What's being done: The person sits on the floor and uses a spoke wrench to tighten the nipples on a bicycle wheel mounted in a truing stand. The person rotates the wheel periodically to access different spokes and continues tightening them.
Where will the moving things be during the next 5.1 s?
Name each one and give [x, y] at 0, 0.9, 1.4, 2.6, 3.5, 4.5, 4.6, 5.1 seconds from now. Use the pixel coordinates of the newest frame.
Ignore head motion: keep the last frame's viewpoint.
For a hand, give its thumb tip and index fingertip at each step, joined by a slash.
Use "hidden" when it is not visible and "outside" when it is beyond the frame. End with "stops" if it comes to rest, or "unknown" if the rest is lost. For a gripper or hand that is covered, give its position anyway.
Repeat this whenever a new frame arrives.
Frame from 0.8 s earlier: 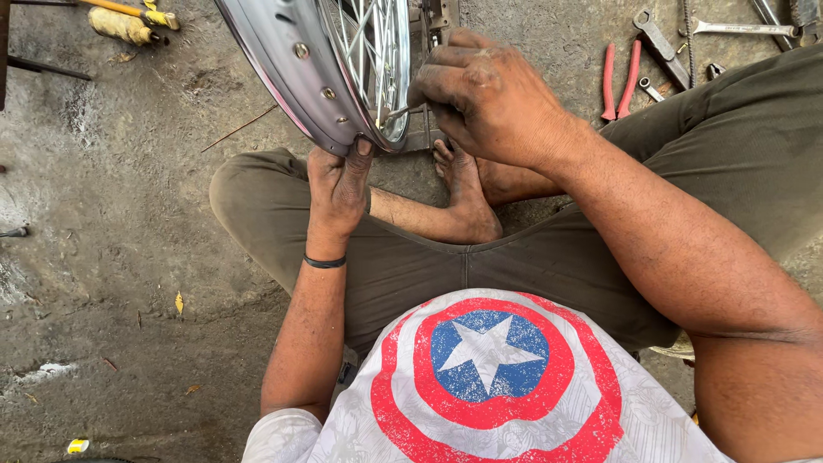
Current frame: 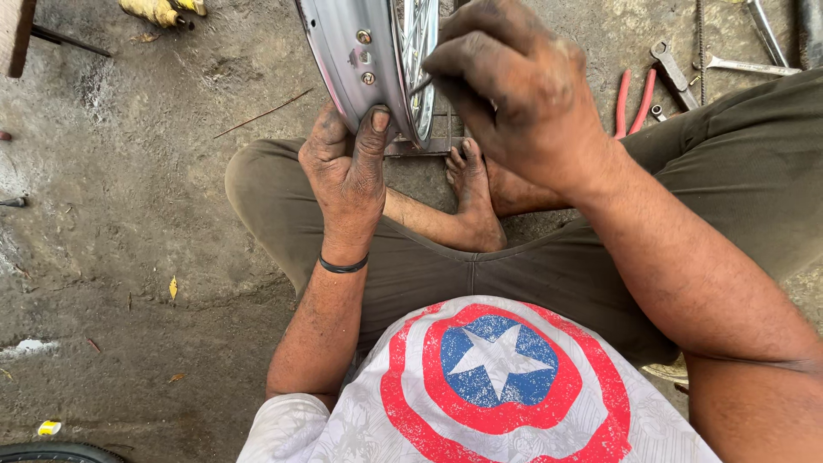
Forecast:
silver spoked wheel: [368, 64] [366, 60] [367, 63] [363, 57] [385, 90] [408, 90] stops
small metal spoke wrench: [420, 86] [414, 90] [417, 111] hidden [461, 96] [466, 110] stops
left hand: [382, 119]/[381, 117] [380, 110]/[373, 101] [377, 113]/[375, 105] [374, 104]/[370, 122] [400, 113]/[376, 39] [348, 108]/[344, 88] [348, 108]/[346, 90] [350, 111]/[349, 100]
right hand: [437, 83]/[439, 67] [453, 96]/[447, 72] [428, 107]/[437, 89] [405, 126]/[424, 97] [457, 124]/[473, 95] [459, 130]/[471, 106] [461, 130]/[472, 107] [468, 126]/[470, 107]

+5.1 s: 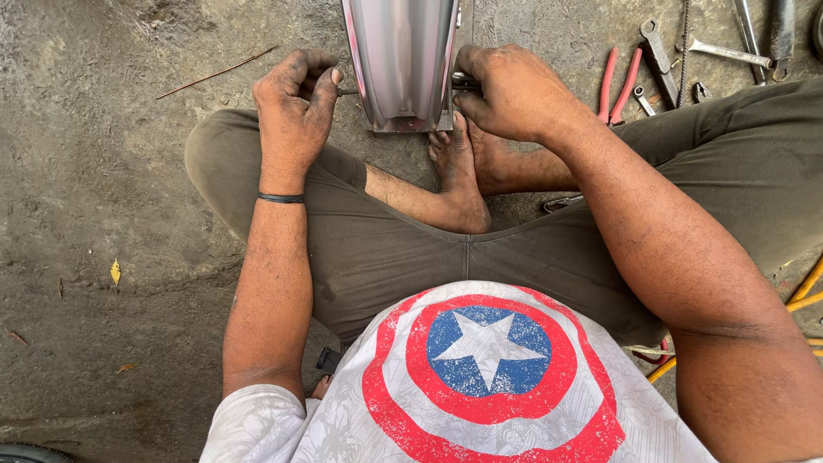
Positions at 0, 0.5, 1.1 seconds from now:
left hand: [334, 73]/[333, 61] [335, 71]/[336, 63] [407, 125]/[395, 108]

